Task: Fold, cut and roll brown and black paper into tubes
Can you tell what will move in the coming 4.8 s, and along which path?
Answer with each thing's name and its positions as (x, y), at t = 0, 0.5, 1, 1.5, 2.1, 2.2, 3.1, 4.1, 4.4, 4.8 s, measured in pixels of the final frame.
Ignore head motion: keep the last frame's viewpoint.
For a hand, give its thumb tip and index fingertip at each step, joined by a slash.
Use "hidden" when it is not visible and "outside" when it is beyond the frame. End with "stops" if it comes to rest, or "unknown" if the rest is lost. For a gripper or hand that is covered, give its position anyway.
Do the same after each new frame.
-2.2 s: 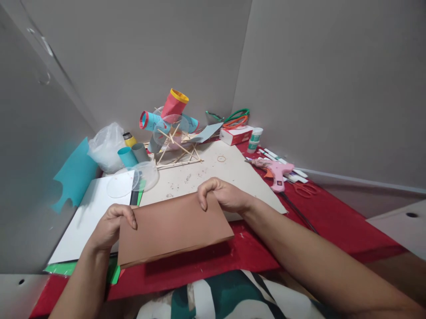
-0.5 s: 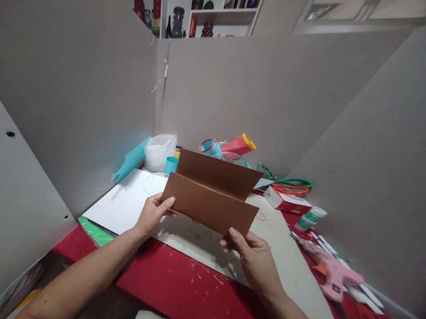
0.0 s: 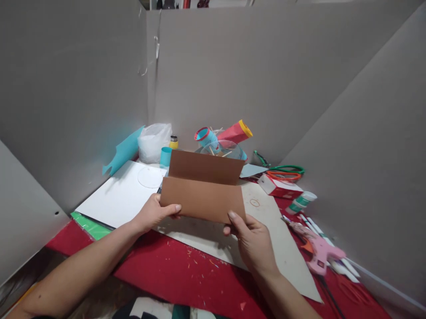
brown paper sheet: (203, 184) (196, 173) (228, 185) (250, 180) (237, 183) (237, 183) (234, 183) (224, 180) (221, 175) (216, 170)
left hand: (183, 207)/(181, 209) (178, 200)/(175, 206) (208, 215)/(201, 221) (217, 205)/(204, 187) (216, 213)/(210, 230) (215, 212)/(209, 230) (216, 215)/(212, 227) (209, 206)/(207, 220) (206, 203)/(204, 213) (200, 196)/(197, 203)
right hand: (228, 212)/(226, 220) (240, 207)/(236, 200) (219, 218)/(211, 226) (238, 207)/(230, 220) (225, 210)/(220, 228) (225, 210)/(220, 227) (225, 211)/(221, 230) (233, 207)/(225, 220) (237, 204)/(229, 215) (243, 202)/(238, 203)

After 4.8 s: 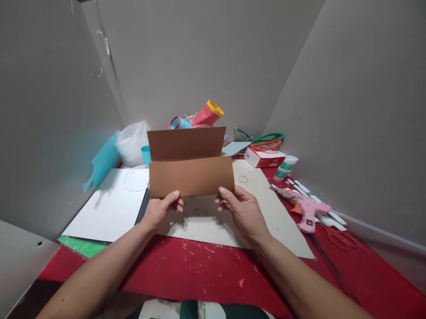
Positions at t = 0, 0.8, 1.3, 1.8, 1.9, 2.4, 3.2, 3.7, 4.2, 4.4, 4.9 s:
brown paper sheet: (190, 161) (198, 179) (198, 192) (204, 202) (203, 201) (204, 199) (205, 203) (206, 205) (208, 205) (210, 209) (213, 212)
left hand: (179, 191)/(179, 199) (167, 187)/(153, 165) (216, 255)/(214, 219) (224, 270)/(223, 231) (224, 270)/(222, 230) (223, 272)/(223, 229) (189, 265)/(184, 227) (177, 209)/(167, 190) (182, 207)/(182, 185) (181, 207)/(185, 198) (187, 205)/(189, 204)
right hand: (219, 188)/(218, 188) (231, 185)/(231, 190) (225, 201)/(231, 215) (251, 215)/(249, 209) (237, 227)/(231, 211) (220, 246)/(213, 216) (228, 244)/(227, 214) (233, 209)/(232, 192) (229, 202)/(231, 178) (235, 200)/(226, 187) (240, 205)/(230, 197)

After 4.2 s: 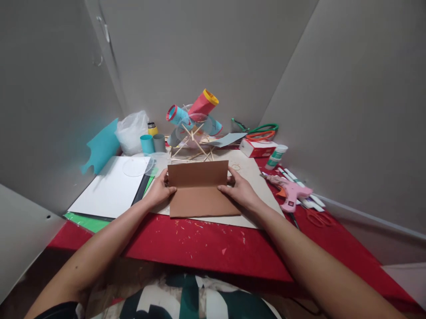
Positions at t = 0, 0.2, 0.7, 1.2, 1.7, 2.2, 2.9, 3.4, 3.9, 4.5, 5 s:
brown paper sheet: (200, 189) (202, 192) (204, 194) (200, 173) (204, 168) (208, 162) (198, 156) (191, 156) (193, 156) (198, 156) (194, 157)
left hand: (176, 190)/(177, 170) (176, 190)/(180, 182) (180, 187)/(182, 187) (178, 172)/(177, 172) (185, 179)/(186, 174) (196, 193)/(200, 201) (188, 196)/(186, 207) (189, 190)/(182, 205) (187, 192)/(183, 207) (190, 195)/(187, 203) (188, 190)/(187, 205)
right hand: (219, 186)/(223, 165) (225, 184)/(218, 173) (229, 188)/(221, 182) (231, 177)/(225, 184) (236, 175)/(233, 182) (235, 174)/(235, 176) (197, 187)/(201, 204) (231, 163)/(223, 180) (236, 161)/(229, 176) (244, 158)/(236, 176) (231, 163)/(226, 181)

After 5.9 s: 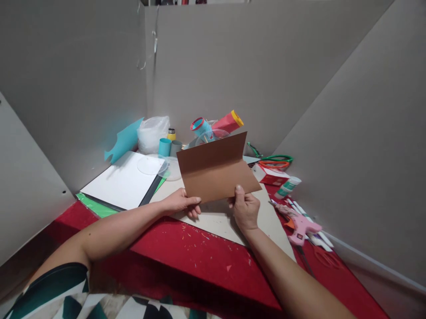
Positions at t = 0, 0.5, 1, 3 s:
brown paper sheet: (216, 168) (214, 168) (215, 168) (208, 177)
left hand: (205, 199)/(200, 211) (203, 196)/(192, 206) (202, 192)/(199, 202) (201, 203)/(203, 202)
right hand: (236, 185)/(231, 203) (237, 184)/(230, 202) (217, 190)/(214, 209) unknown

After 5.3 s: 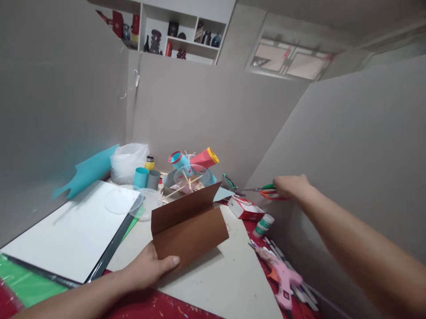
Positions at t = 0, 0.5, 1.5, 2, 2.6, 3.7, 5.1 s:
brown paper sheet: (189, 225) (178, 213) (185, 249) (184, 282) (166, 292) (142, 281) (175, 263)
large scissors with green and orange handles: hidden (313, 205) (274, 241) (245, 252) (239, 254) (225, 235) hidden
left hand: (181, 258)/(182, 238) (176, 252)/(176, 247) unknown

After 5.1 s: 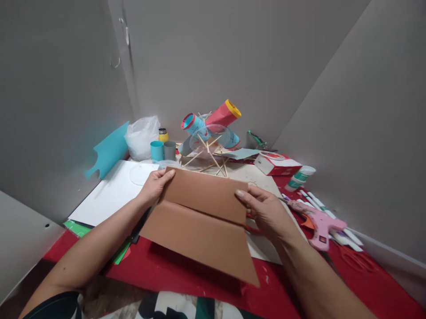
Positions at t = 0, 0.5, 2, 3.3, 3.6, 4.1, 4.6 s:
brown paper sheet: (200, 217) (201, 210) (214, 225) (212, 260) (214, 260) (218, 250) (212, 222)
left hand: (177, 172)/(180, 177) (169, 173)/(173, 176) (171, 175)/(176, 173) (201, 212)/(196, 216) (200, 210)/(190, 216) (194, 193)/(184, 206) (180, 176)/(185, 182)
right hand: (234, 193)/(230, 194) (236, 186)/(239, 186) (244, 183)/(242, 191) (208, 213)/(211, 222) (214, 213)/(216, 222) (222, 207)/(231, 221) (236, 189)/(236, 201)

